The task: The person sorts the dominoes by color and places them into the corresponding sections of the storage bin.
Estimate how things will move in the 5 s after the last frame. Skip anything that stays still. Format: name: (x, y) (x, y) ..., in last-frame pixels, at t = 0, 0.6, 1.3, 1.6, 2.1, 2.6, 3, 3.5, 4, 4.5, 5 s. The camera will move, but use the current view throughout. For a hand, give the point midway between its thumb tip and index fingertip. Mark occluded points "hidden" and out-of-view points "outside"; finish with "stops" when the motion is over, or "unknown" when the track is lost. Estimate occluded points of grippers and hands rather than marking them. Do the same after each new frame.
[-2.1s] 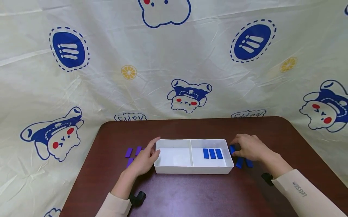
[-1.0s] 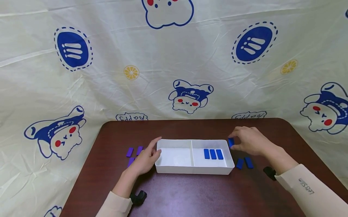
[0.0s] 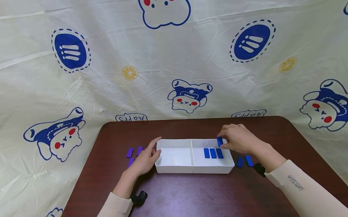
blue domino: (220, 142) (214, 144) (206, 146) (204, 148) (200, 151) stops
right hand: (224, 142) (217, 144) (209, 146) (207, 148) (204, 152) (204, 153) (204, 154) (205, 154) (208, 150) (223, 141) (238, 148)

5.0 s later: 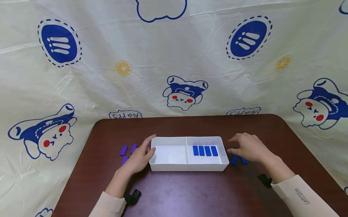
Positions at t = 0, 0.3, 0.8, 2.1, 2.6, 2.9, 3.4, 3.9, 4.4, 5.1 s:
blue domino: (234, 160) (234, 160) (234, 159) (226, 145) (212, 146) (207, 149) (202, 153) (200, 157) (197, 159) (197, 159)
right hand: (233, 146) (235, 155) (237, 158) (229, 144) (215, 147) (211, 150) (206, 153) (204, 157) (202, 160) (201, 160)

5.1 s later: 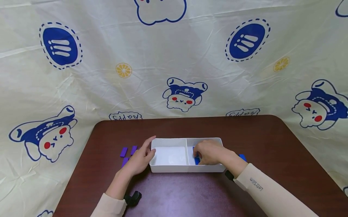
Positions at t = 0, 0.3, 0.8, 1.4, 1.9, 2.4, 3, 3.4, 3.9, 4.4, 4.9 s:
blue domino: (243, 158) (243, 158) (243, 158) (243, 158) (243, 158) (244, 158) (241, 156) (238, 153) (234, 149) (229, 149) (222, 148)
right hand: (201, 161) (204, 157) (219, 145) (237, 146) (244, 155) (247, 158) (244, 157) (241, 153) (236, 149) (231, 148) (225, 147)

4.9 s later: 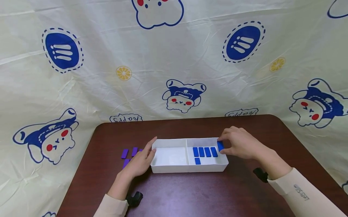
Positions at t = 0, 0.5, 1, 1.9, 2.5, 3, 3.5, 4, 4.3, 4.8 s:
blue domino: (220, 146) (214, 147) (209, 148) (207, 154) (205, 158) stops
right hand: (224, 147) (218, 147) (213, 148) (209, 154) (209, 158) (209, 160) (209, 160) (209, 160) (208, 160) (209, 154)

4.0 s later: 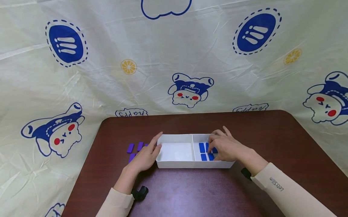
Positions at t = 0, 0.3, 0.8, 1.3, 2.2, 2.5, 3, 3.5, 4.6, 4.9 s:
right hand: (216, 157) (215, 157) (215, 151) (218, 140) (226, 140) (226, 138) stops

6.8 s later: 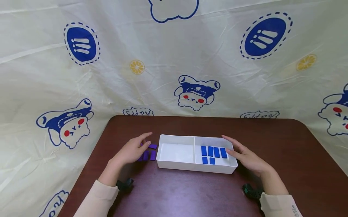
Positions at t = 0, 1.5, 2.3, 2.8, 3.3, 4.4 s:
purple domino: hidden (135, 145) (138, 143) (143, 141) (148, 142) (162, 142)
left hand: (159, 137) (143, 144) (147, 139) (152, 141) (156, 142) (169, 142)

